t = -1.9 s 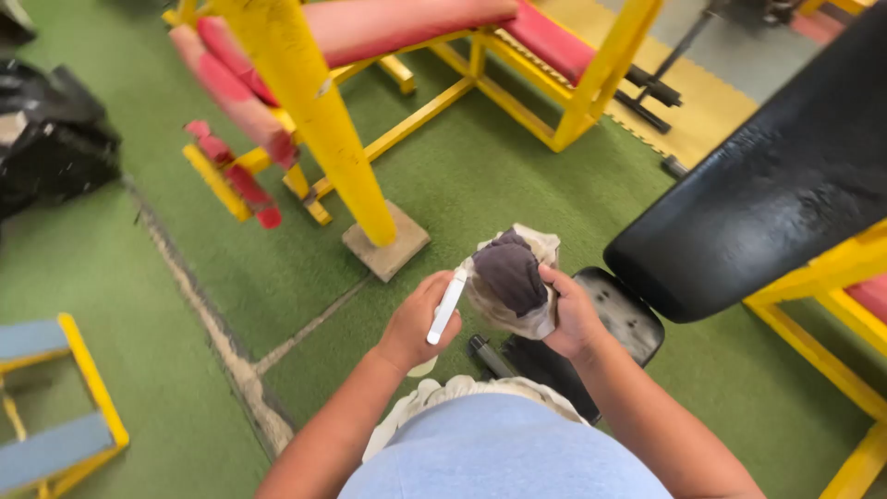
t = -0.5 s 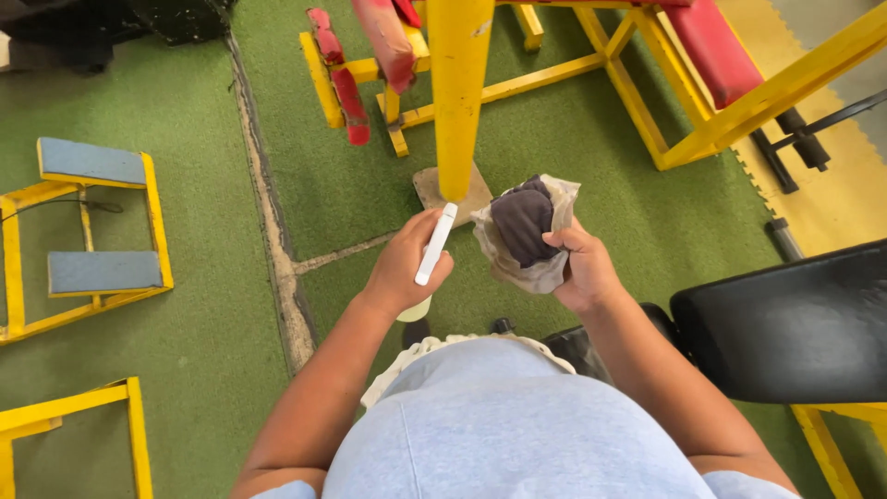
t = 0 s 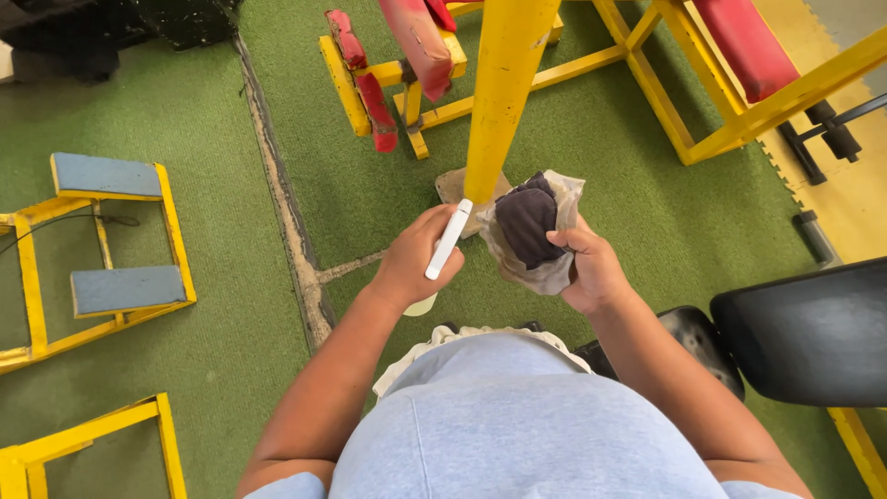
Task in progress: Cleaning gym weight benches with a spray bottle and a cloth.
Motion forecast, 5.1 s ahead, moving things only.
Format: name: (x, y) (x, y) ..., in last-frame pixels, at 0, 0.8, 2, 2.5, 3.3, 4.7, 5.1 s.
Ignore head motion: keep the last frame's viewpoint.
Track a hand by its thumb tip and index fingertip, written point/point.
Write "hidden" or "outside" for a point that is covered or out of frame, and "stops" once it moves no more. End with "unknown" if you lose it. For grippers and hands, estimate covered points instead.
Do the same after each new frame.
white-headed spray bottle: (441, 254) (337, 247) (295, 146) (267, 54) outside outside outside
grey and white cleaning cloth: (532, 231) (433, 212) (373, 130) (348, 55) outside outside outside
left hand: (456, 252)/(457, 208) (350, 249)/(361, 202) (303, 150)/(307, 108) (275, 57)/(285, 23) outside outside outside
right hand: (553, 237)/(537, 191) (437, 203)/(441, 186) (376, 119)/(369, 111) (350, 48)/(348, 45) outside outside outside

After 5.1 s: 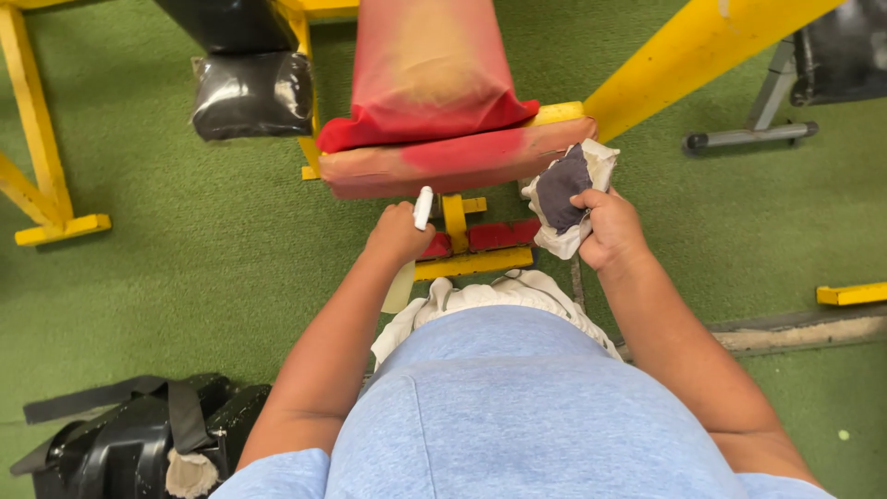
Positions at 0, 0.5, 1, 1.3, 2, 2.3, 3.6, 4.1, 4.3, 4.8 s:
white-headed spray bottle: (414, 236) (371, 241) (431, 238) (448, 243) (432, 257) (445, 242) (447, 251) (464, 270) (482, 284) (486, 312)
grey and white cleaning cloth: (570, 195) (538, 203) (573, 202) (593, 178) (455, 169) (568, 156) (550, 187) (561, 219) (570, 230) (568, 249)
left hand: (426, 227)/(415, 218) (380, 228)/(363, 222) (444, 229)/(432, 216) (457, 241)/(447, 225) (441, 264)/(437, 234) (455, 244)/(453, 224) (459, 253)/(457, 237) (478, 270)/(475, 260) (495, 289)/(497, 267) (502, 315)/(501, 289)
right hand: (576, 197)/(575, 168) (545, 206)/(548, 167) (576, 205)/(577, 174) (597, 190)/(602, 159) (449, 213)/(427, 182) (575, 199)/(556, 158) (584, 175)/(561, 163) (587, 204)/(569, 187) (594, 221)/(580, 195) (590, 240)/(574, 222)

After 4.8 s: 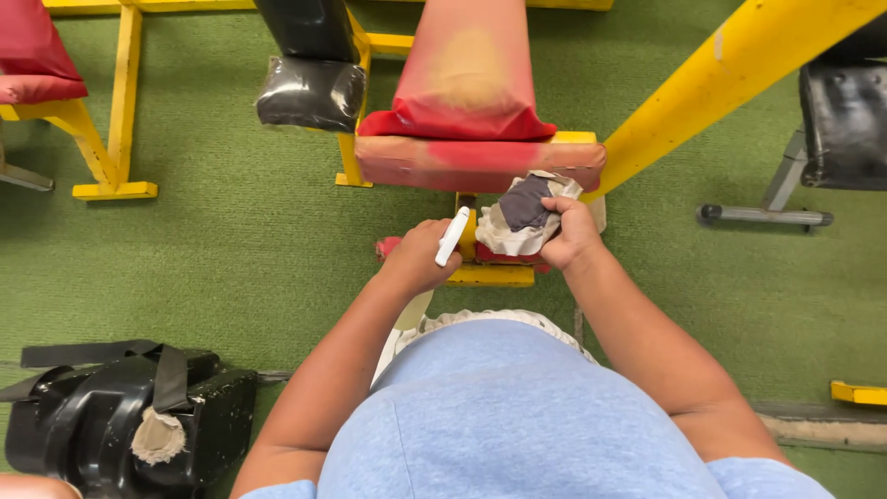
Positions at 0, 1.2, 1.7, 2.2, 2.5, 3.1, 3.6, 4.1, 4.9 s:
white-headed spray bottle: (442, 254) (340, 174) (344, 160) (347, 159) (350, 157) (347, 152) (349, 165) (356, 193) (396, 216)
grey and white cleaning cloth: (525, 212) (425, 167) (442, 154) (459, 181) (541, 171) (438, 171) (434, 216) (510, 214) (483, 244)
left hand: (456, 256)/(456, 234) (347, 180)/(369, 142) (353, 174)/(370, 125) (352, 172)/(374, 133) (347, 169)/(374, 137) (341, 166)/(371, 140) (342, 178)/(374, 155) (350, 203)/(377, 183) (391, 229)/(401, 198)
right hand: (543, 201)/(532, 189) (447, 160)/(444, 139) (466, 152)/(462, 131) (466, 182)/(469, 164) (521, 177)/(536, 170) (415, 176)/(447, 163) (448, 213)/(431, 206) (526, 222)/(521, 204) (506, 248)/(491, 225)

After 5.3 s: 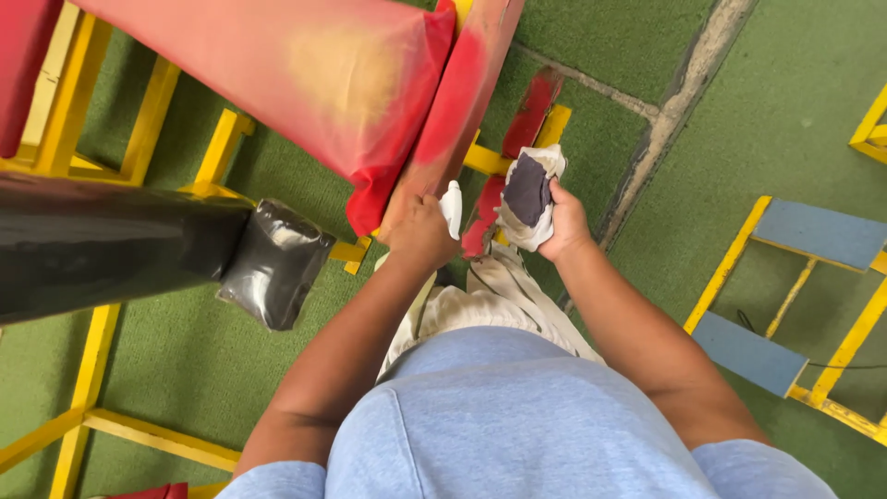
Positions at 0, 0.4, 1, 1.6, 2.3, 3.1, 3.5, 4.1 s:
white-headed spray bottle: (445, 225) (454, 206) (448, 215) (455, 221) (459, 221) (407, 224) (352, 261) (316, 271)
grey and white cleaning cloth: (529, 195) (523, 186) (509, 111) (485, 142) (507, 188) (484, 136) (464, 129) (396, 250)
left hand: (457, 243)/(428, 207) (474, 223)/(435, 189) (454, 196)/(444, 169) (455, 200)/(445, 172) (461, 197)/(455, 169) (423, 216)/(407, 172) (365, 251)/(346, 213) (331, 262)/(307, 223)
right hand: (550, 177)/(517, 176) (546, 163)/(519, 163) (498, 117)/(519, 100) (470, 175)/(470, 144) (529, 138)/(498, 143) (457, 182)/(468, 146) (451, 162)/(456, 132) (420, 224)/(397, 225)

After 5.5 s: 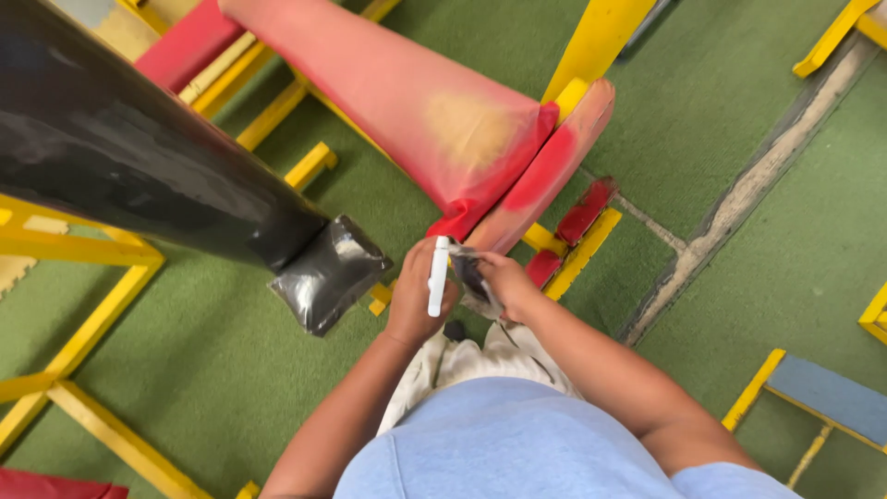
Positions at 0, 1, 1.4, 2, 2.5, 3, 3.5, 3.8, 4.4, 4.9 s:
white-headed spray bottle: (437, 280) (419, 285) (408, 277) (358, 203) (335, 178) (346, 190) (381, 196) (411, 178) (450, 144) (443, 79)
grey and white cleaning cloth: (474, 281) (479, 241) (477, 235) (433, 176) (472, 189) (482, 189) (520, 165) (568, 149) (574, 126) (490, 142)
left hand: (446, 282)/(445, 243) (446, 291)/(438, 242) (422, 280)/(416, 228) (375, 217)/(367, 157) (346, 189)/(353, 134) (356, 193)/(365, 170) (376, 209)/(384, 183) (406, 188)/(410, 162) (456, 147)/(448, 130) (458, 78)/(452, 36)
right hand: (474, 267)/(463, 262) (489, 227)/(483, 219) (486, 224)/(472, 220) (438, 167)/(425, 164) (472, 186)/(473, 178) (487, 185)/(492, 174) (522, 163)/(528, 154) (573, 144)/(579, 137) (564, 128)/(570, 122) (464, 174)/(482, 144)

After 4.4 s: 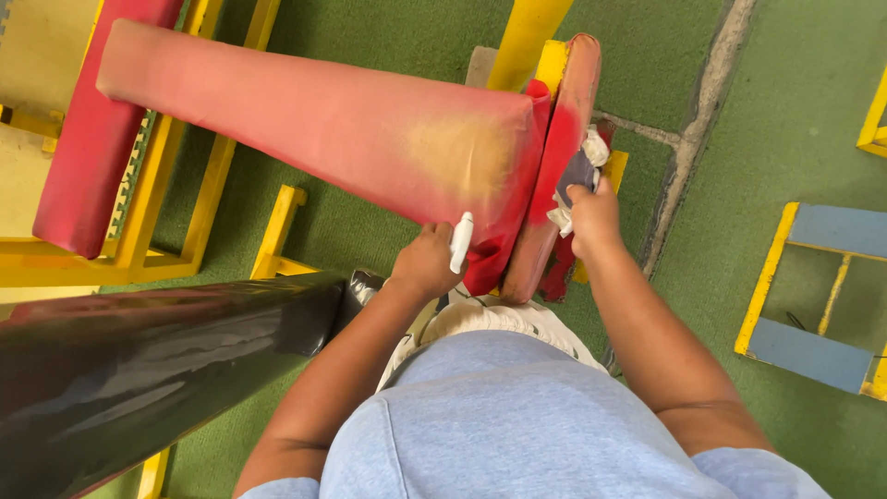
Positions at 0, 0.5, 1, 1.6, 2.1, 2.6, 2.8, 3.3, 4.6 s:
white-headed spray bottle: (455, 254) (432, 211) (428, 215) (353, 247) (352, 256) (359, 263) (357, 265) (404, 265) (338, 269)
grey and white cleaning cloth: (578, 180) (488, 207) (519, 130) (473, 128) (423, 195) (393, 180) (367, 157) (473, 185) (460, 210)
left hand: (463, 258)/(446, 234) (445, 195)/(427, 162) (445, 209)/(425, 172) (366, 237)/(343, 205) (362, 253)/(344, 220) (370, 264)/(350, 230) (367, 268)/(346, 233) (412, 272)/(401, 243) (352, 267)/(325, 251)
right hand: (568, 186)/(572, 173) (471, 252)/(480, 211) (502, 149)/(528, 121) (459, 145)/(466, 119) (428, 235)/(409, 213) (392, 221)/(378, 208) (367, 199)/(352, 185) (470, 224)/(465, 207) (464, 244)/(448, 224)

